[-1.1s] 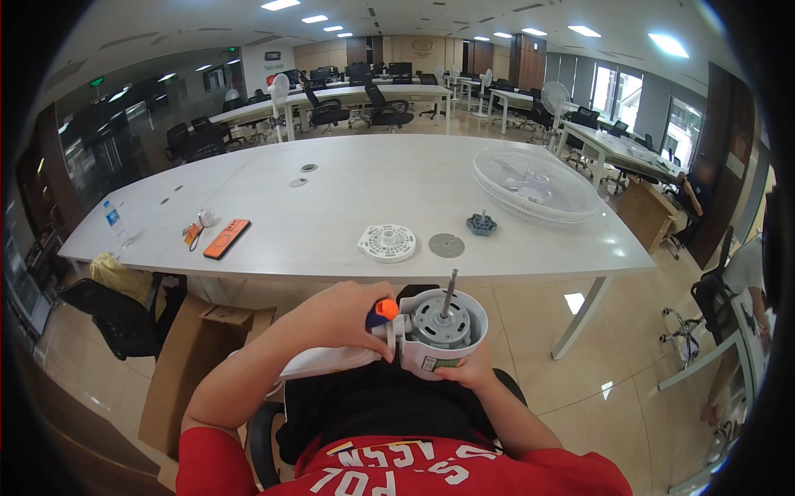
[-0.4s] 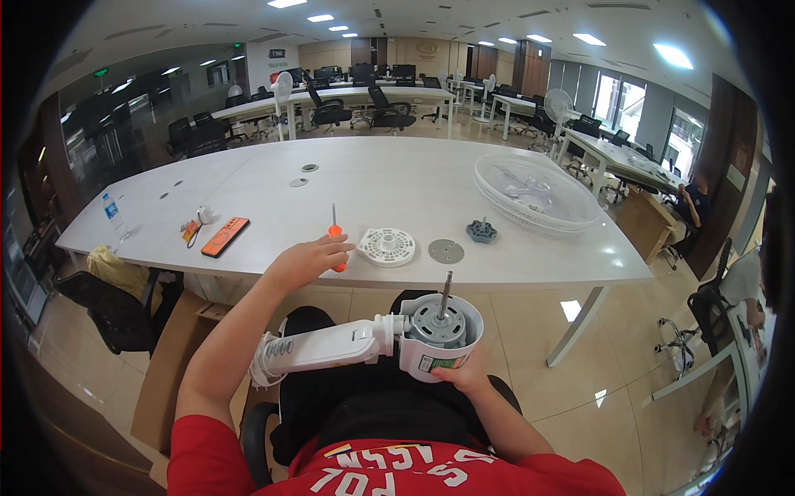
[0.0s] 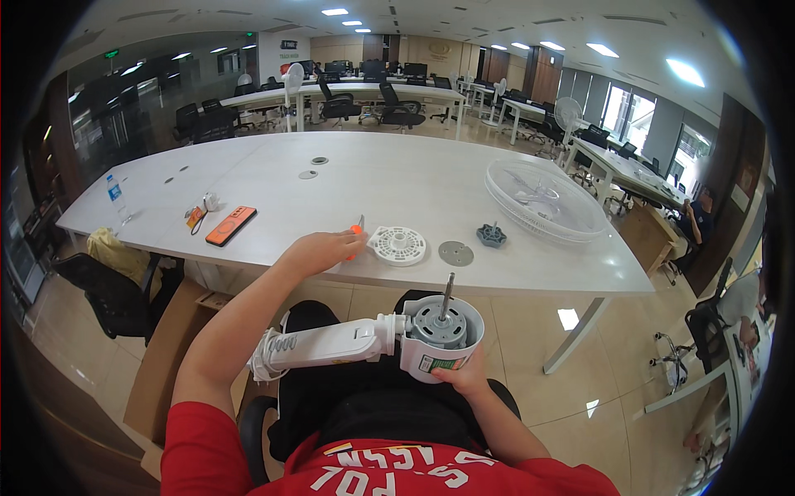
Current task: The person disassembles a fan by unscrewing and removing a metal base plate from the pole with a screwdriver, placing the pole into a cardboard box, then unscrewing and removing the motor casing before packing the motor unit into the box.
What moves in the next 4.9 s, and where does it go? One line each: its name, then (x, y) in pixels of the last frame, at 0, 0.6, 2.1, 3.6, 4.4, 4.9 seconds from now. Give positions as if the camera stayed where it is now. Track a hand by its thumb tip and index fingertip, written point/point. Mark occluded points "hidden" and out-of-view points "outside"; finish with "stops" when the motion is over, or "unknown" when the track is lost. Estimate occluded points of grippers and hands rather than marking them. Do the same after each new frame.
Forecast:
white fan motor unit with neck: (395, 337) (359, 315) (218, 371) (263, 385) stops
left hand: (342, 252)/(357, 247) (264, 339)/(264, 284) (229, 418)/(214, 406) (258, 407)/(252, 405) (259, 406)/(253, 403) (243, 383)/(245, 388)
right hand: (428, 372)/(452, 319) (409, 350)/(429, 294) (230, 344)/(215, 320) (239, 360)/(239, 351) stops

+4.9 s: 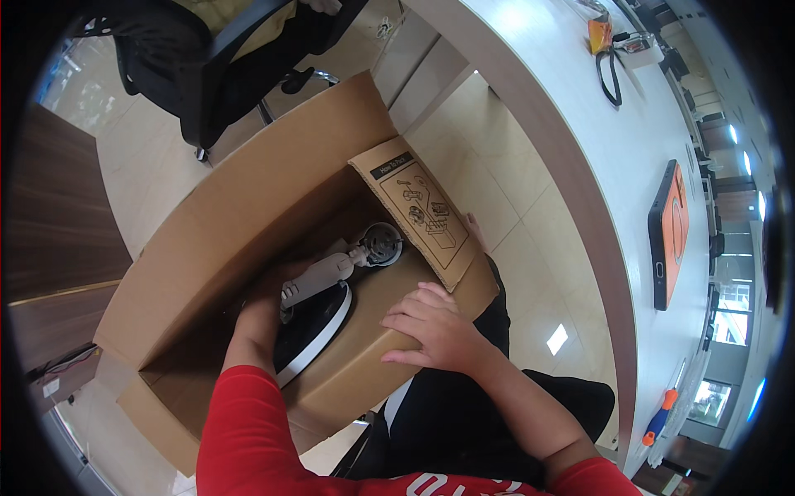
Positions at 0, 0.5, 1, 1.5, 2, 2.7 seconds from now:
left hand: (320, 253)/(313, 245) (313, 249)/(305, 243) (329, 283)/(310, 265) (336, 283)/(315, 269) (332, 274)/(315, 264) (317, 230)/(311, 243)
right hand: (385, 358)/(391, 323) (384, 357)/(389, 324) (385, 358)/(389, 324) (383, 358)/(388, 323) (384, 357)/(389, 323) (365, 368)/(367, 336)

